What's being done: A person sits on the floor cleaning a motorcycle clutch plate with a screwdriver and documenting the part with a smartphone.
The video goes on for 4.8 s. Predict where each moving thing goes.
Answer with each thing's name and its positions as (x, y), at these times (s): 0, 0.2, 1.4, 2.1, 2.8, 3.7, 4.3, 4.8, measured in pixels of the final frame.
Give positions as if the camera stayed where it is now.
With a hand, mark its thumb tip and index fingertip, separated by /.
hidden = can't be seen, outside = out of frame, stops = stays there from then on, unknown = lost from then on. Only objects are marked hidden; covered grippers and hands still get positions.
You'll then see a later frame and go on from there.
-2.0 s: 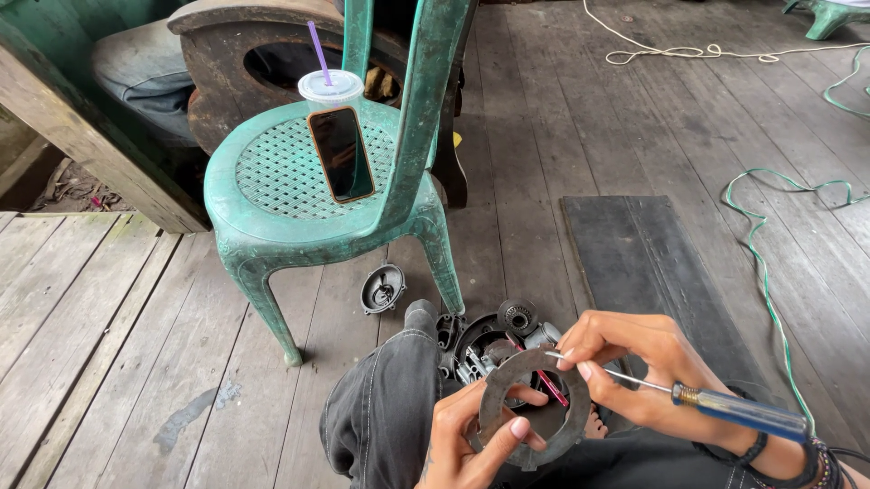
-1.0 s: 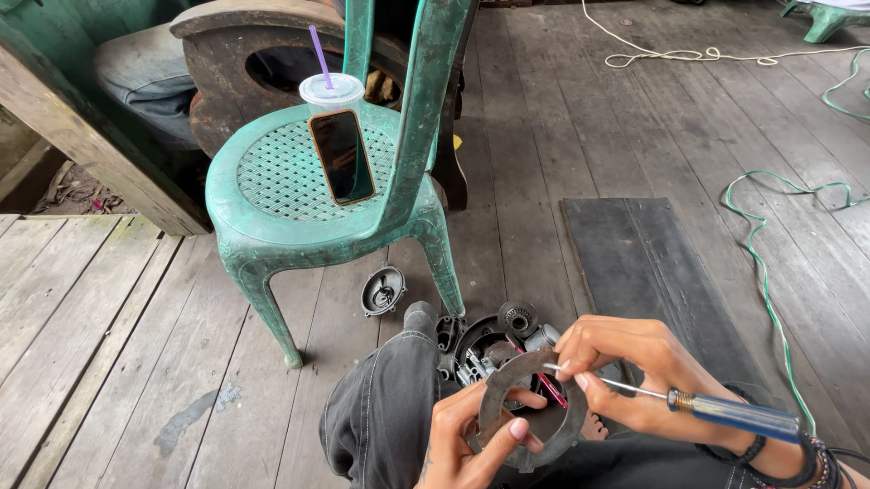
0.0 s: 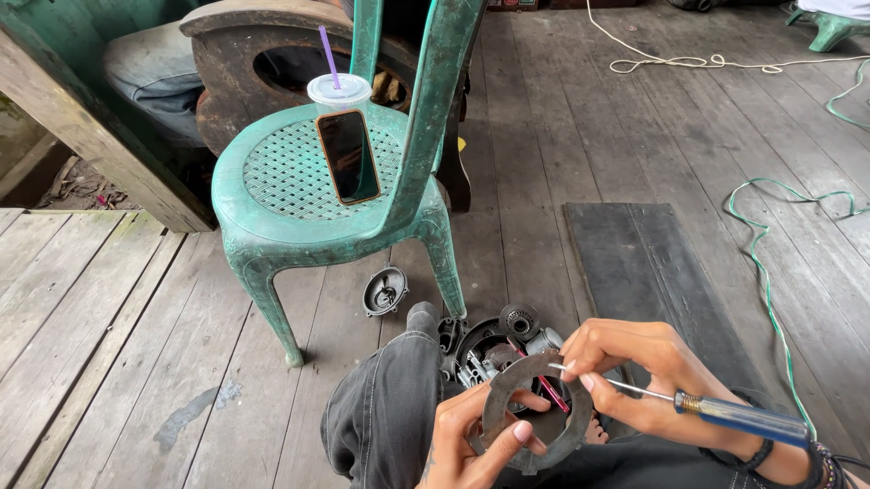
dark metal clutch plate ring: (537, 413) (538, 412) (537, 413) (538, 413) (514, 422) (413, 437) (425, 438) (436, 433)
blue-handled screwdriver: (685, 402) (683, 399) (686, 398) (683, 394) (665, 413) (513, 419) (548, 404) (548, 390)
left hand: (530, 427)/(537, 411) (530, 427)/(536, 409) (531, 425)/(538, 403) (532, 427)/(537, 406) (487, 451)/(504, 413) (342, 462)/(392, 367) (356, 456)/(410, 363) (376, 453)/(420, 358)
right hand: (591, 386)/(588, 385) (590, 383)/(584, 382) (592, 387)/(586, 386) (588, 381)/(583, 382) (568, 386)/(556, 382) (437, 402)/(419, 393) (460, 399)/(445, 394) (458, 394)/(450, 395)

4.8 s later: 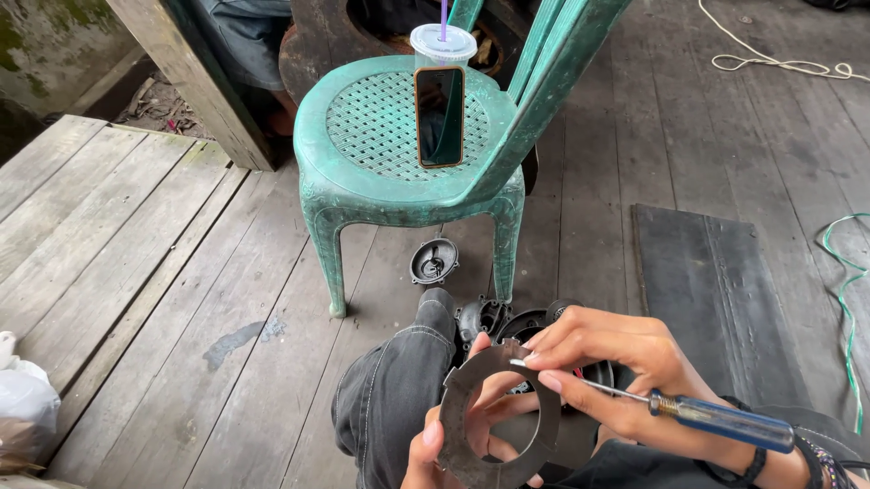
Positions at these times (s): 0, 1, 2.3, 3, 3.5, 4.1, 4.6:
dark metal clutch plate ring: (500, 416) (504, 415) (512, 425) stops
blue-handled screwdriver: (659, 403) (656, 388) (677, 407) (680, 412) stops
left hand: (441, 423)/(488, 337) (446, 419)/(488, 334) (467, 451)/(505, 341) (456, 441)/(508, 342) (457, 441)/(507, 342) (465, 430)/(516, 340) (466, 436)/(515, 346)
right hand: (550, 386)/(541, 385) (552, 376)/(547, 381) (564, 387)/(567, 383) (565, 393)/(569, 394) (566, 389)/(573, 392) (573, 388)/(580, 390) (572, 392)/(575, 391)

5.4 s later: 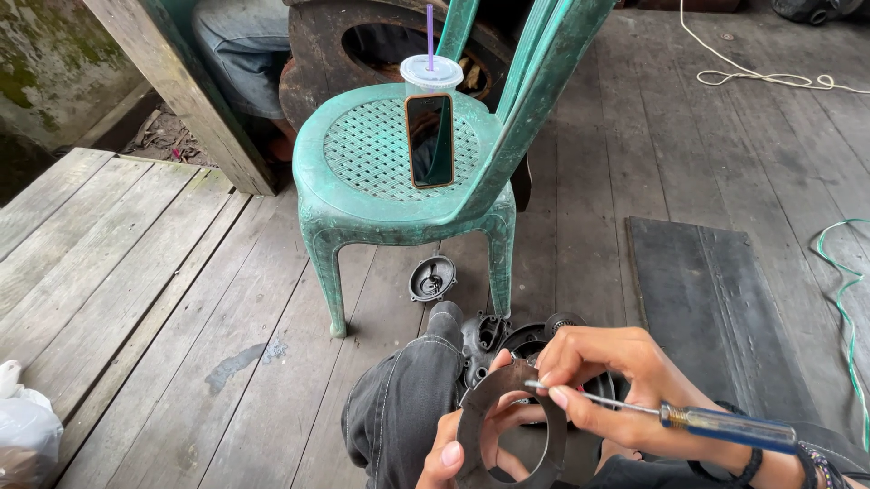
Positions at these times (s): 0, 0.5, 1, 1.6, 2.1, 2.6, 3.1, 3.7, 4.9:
left hand: (461, 447)/(508, 357) (463, 447)/(509, 356) (466, 446)/(511, 357) (472, 439)/(519, 353) (477, 438)/(522, 352) (477, 440)/(521, 352) (476, 444)/(522, 354) stops

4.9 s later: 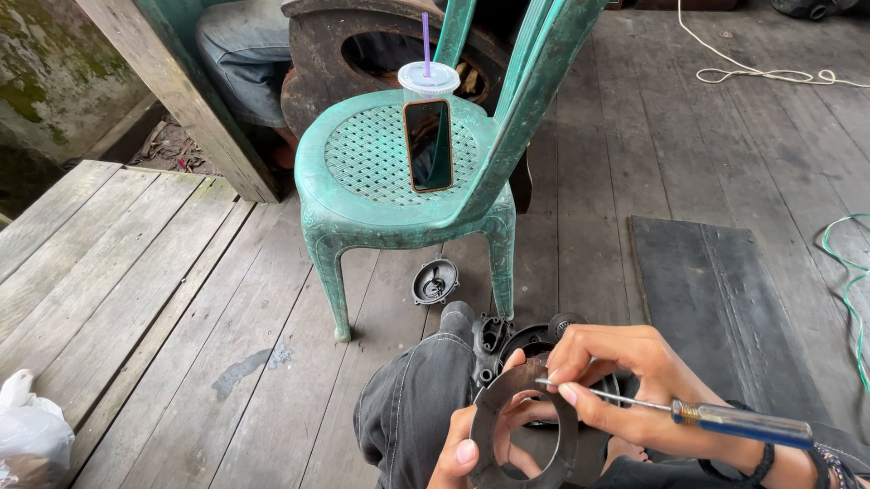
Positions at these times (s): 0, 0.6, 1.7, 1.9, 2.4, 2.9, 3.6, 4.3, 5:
blue-handled screwdriver: (681, 413) (678, 411) (687, 414) (686, 408) (687, 404) (682, 401) (692, 411) (686, 432) (681, 430)

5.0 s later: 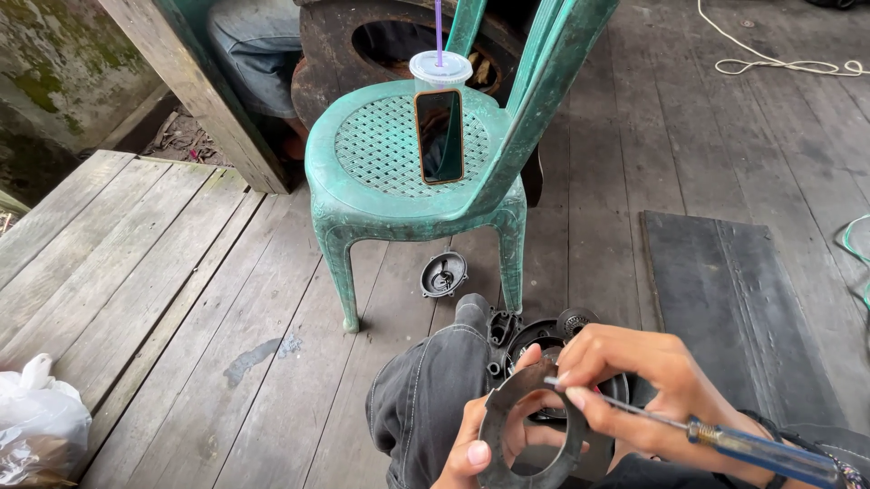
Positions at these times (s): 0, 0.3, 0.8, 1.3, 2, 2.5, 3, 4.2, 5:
blue-handled screwdriver: (697, 431) (703, 431) (698, 412) (696, 410) (698, 409) (698, 402) (697, 402) (711, 441) (703, 436)
left hand: (493, 448)/(541, 352) (497, 448)/(545, 351) (505, 446)/(544, 348) (498, 445)/(541, 348) (497, 443)/(541, 349) (497, 438)/(542, 348) (499, 440)/(543, 349) (503, 452)/(564, 358) (503, 458)/(554, 365)
right hand: (581, 406)/(578, 401) (587, 403)/(592, 402) (584, 392)/(585, 393) (577, 393)/(583, 397) (574, 393)/(592, 400) (575, 386)/(591, 394) (577, 389)/(590, 395) (586, 402)/(594, 396) (574, 408)/(587, 408)

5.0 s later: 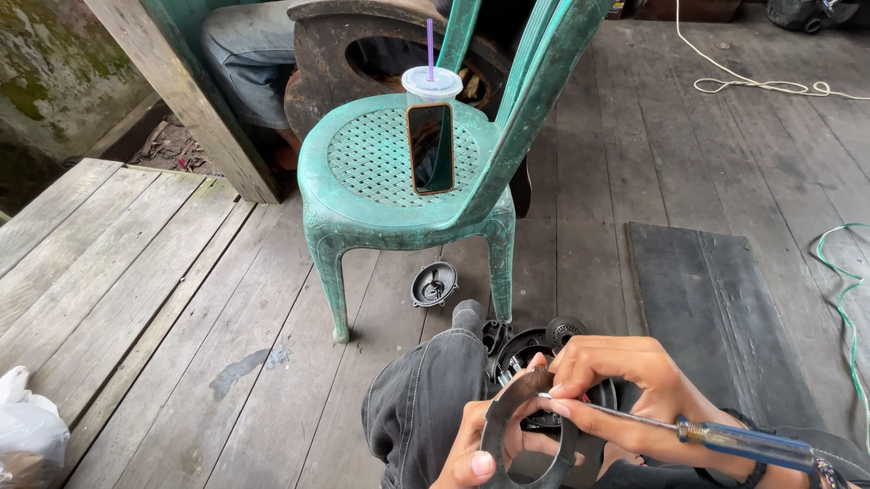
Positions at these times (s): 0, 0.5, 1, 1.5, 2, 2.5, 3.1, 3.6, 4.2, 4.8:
blue-handled screwdriver: (688, 431) (685, 409) (685, 404) (671, 410) (694, 437) (682, 422) (686, 419) (676, 417) (676, 416) (682, 428)
left hand: (495, 456)/(545, 365) (495, 452)/(555, 370) (498, 451)/(553, 367) (495, 447)/(553, 367) (481, 446)/(550, 359) (481, 453)/(545, 353) (478, 452)/(546, 357) (484, 452)/(550, 363) stops
right hand: (564, 406)/(576, 406) (559, 392)/(568, 394) (557, 390)/(571, 397) (553, 404)/(578, 408) (582, 404)/(565, 393) (585, 407)/(590, 401) (599, 416)/(581, 410) (582, 404)/(576, 399) (580, 406)/(583, 406) (581, 414)/(590, 411)

